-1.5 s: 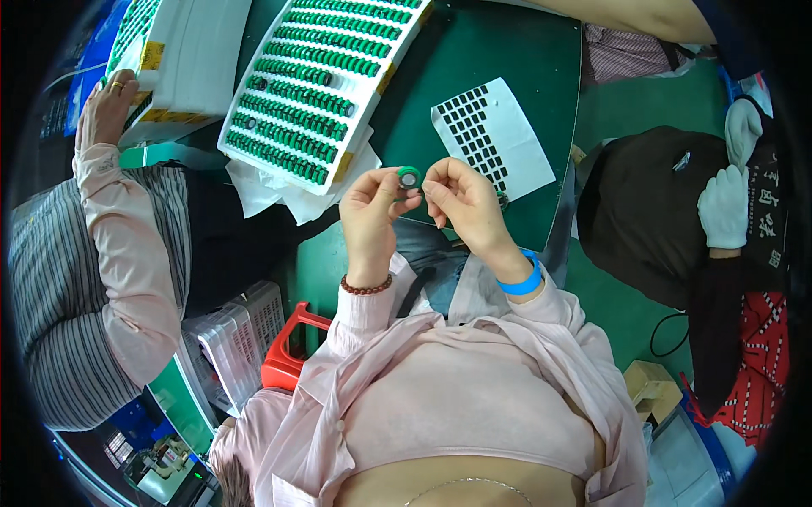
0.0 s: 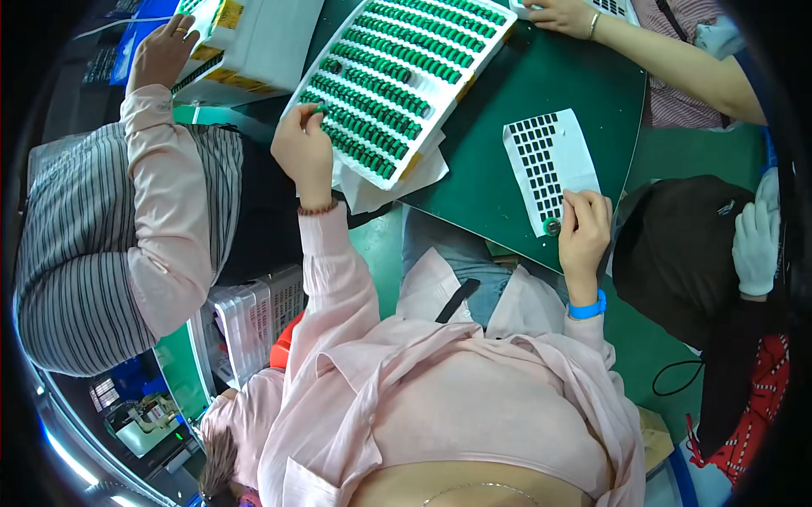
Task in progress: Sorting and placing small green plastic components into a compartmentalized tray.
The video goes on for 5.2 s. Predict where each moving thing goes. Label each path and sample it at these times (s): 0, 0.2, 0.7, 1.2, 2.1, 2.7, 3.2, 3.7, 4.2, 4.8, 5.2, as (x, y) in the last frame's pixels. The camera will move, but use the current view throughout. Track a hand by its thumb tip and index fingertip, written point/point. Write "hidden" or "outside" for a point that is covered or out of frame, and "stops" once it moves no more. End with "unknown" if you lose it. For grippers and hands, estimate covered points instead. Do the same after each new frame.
left hand: (318, 115)/(315, 108) (315, 103)/(312, 99) (309, 110)/(313, 101) (308, 98)/(300, 101) (495, 203)/(499, 200) (495, 208)/(498, 204) (493, 206)/(497, 205) (516, 236)/(511, 230) (361, 157)/(352, 153) (316, 97)/(312, 93) (312, 102)/(311, 99)
right hand: (571, 200)/(571, 193) (568, 200)/(568, 195) (566, 202)/(566, 195) (564, 201)/(566, 197) (515, 208)/(516, 209) (513, 208)/(515, 209) (509, 210)/(522, 195) (524, 230)/(530, 229) (574, 209)/(577, 191) (572, 204)/(574, 186) (568, 199)/(570, 183)

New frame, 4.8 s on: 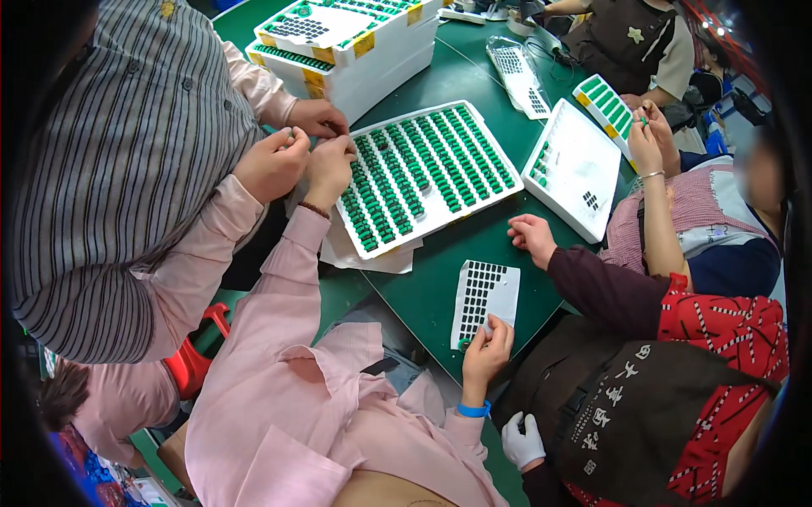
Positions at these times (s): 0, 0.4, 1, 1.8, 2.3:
left hand: (351, 152)/(350, 147) (345, 154)/(346, 151) (366, 157)/(365, 157) (342, 164)/(345, 158) (422, 317)/(426, 316)
right hand: (485, 328)/(492, 316) (484, 323)/(490, 313) (485, 324)/(491, 313) (483, 319)/(487, 312) (464, 321)/(468, 321)

